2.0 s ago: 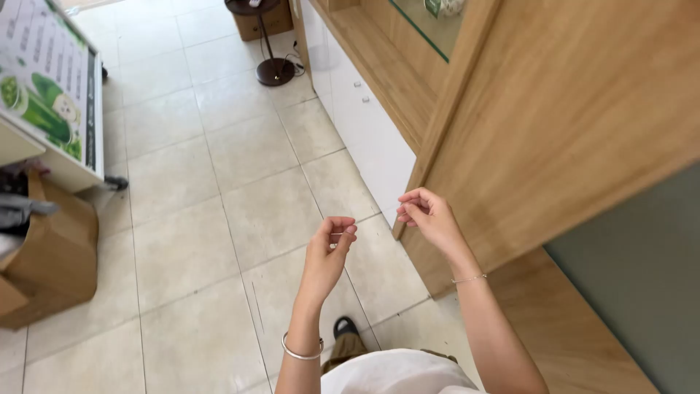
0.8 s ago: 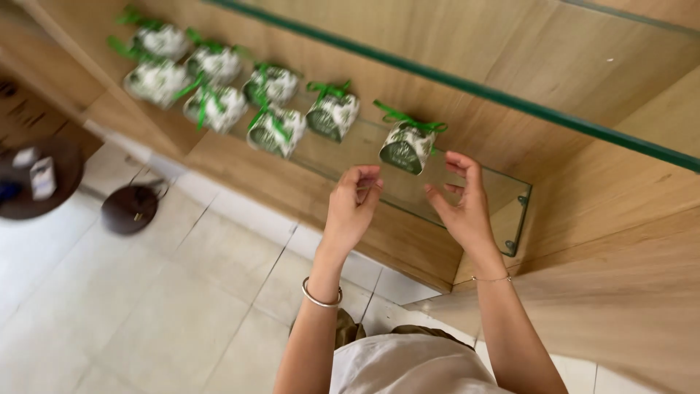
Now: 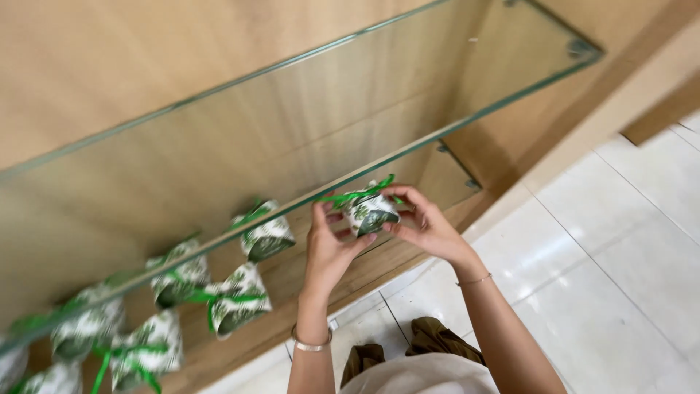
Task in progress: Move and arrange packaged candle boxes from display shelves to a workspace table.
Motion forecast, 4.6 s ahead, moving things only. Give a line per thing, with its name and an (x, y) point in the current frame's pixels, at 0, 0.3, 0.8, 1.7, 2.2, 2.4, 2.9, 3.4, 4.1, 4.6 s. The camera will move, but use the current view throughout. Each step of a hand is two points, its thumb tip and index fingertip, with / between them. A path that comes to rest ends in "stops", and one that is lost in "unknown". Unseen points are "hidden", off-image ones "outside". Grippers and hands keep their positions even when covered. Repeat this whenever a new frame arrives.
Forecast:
green and white leaf-print candle box with ribbon: (371, 213) (424, 236) (613, 304) outside outside outside outside outside outside outside
left hand: (375, 233)/(334, 194) (421, 250)/(388, 208) (640, 334)/(593, 266) outside outside outside outside outside outside outside
right hand: (386, 228)/(381, 194) (448, 250)/(448, 220) (649, 319)/(643, 292) outside outside outside outside outside outside outside

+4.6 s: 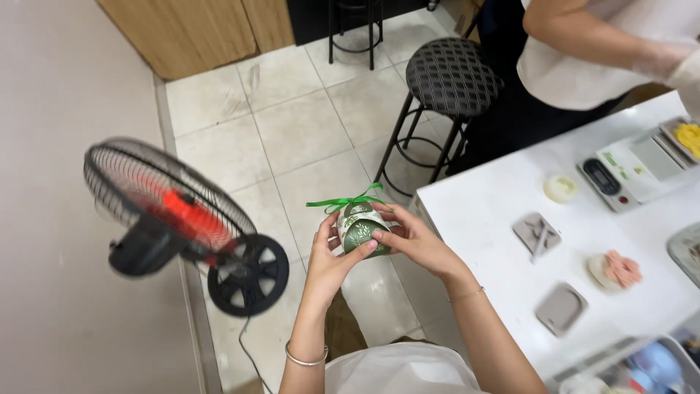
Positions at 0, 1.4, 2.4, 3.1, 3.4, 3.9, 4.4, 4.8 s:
green and white leaf-print candle box with ribbon: (363, 229) outside outside outside outside outside stops
left hand: (373, 245)/(344, 212) outside outside outside outside outside outside outside
right hand: (376, 234)/(371, 205) outside outside outside outside outside outside outside

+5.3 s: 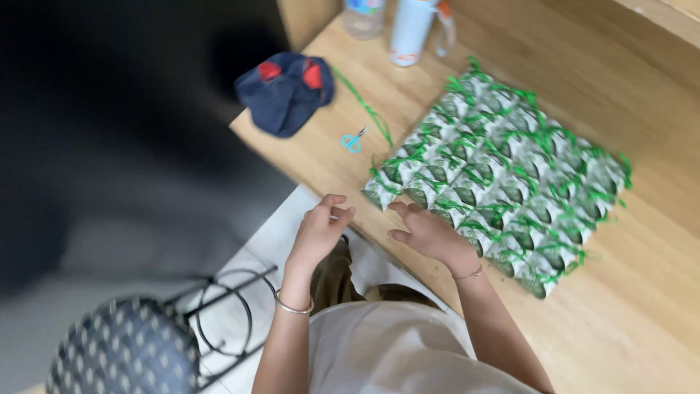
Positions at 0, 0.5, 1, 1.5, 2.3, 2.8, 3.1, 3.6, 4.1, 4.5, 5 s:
left hand: (352, 210)/(343, 201) (294, 351)/(286, 336) outside outside outside outside outside unknown
right hand: (390, 235)/(392, 206) (312, 323)/(300, 311) outside outside outside outside unknown

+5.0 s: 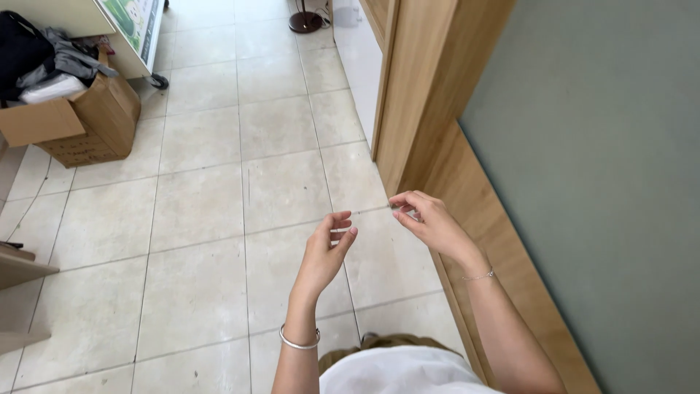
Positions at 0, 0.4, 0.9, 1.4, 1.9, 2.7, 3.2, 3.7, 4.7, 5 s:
left hand: (355, 228)/(348, 216) (324, 114)/(321, 109) (300, 16)/(301, 15) outside outside outside outside outside outside outside
right hand: (394, 212)/(393, 204) (358, 104)/(359, 100) (326, 11)/(328, 11) outside outside outside outside outside outside outside

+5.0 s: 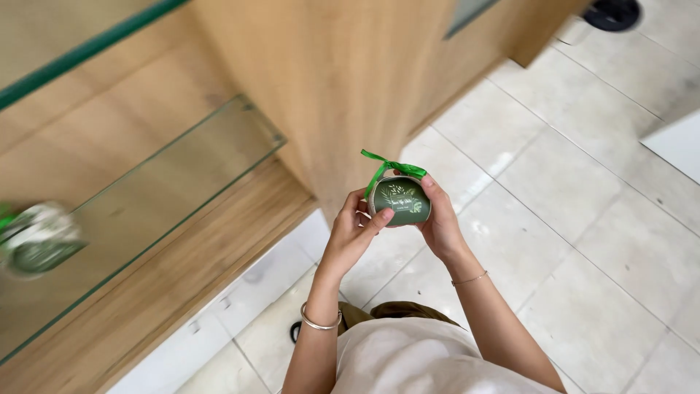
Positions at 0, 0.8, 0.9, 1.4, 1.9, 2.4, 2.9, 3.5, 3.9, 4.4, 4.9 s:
green and white leaf-print candle box with ribbon: (399, 199) (602, 128) (618, 105) (681, 31) outside outside outside outside outside outside outside
left hand: (391, 211)/(378, 193) (605, 120)/(580, 121) (623, 93)/(597, 99) (692, 4)/(660, 27) outside outside outside outside outside outside outside
right hand: (429, 176)/(396, 173) (658, 108)/(614, 107) (675, 84)/(631, 85) outside/(698, 16) outside outside outside outside outside outside outside

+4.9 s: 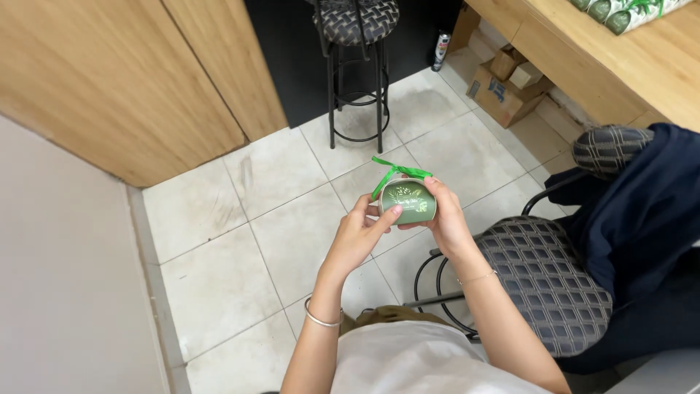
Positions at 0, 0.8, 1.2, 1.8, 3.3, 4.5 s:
green and white leaf-print candle box with ribbon: (408, 200) (430, 40) (473, 12) outside outside outside
left hand: (399, 209)/(383, 196) (419, 29)/(417, 38) outside/(464, 4) outside outside outside
right hand: (431, 177)/(405, 178) (453, 20)/(439, 26) outside/(484, 1) outside outside outside

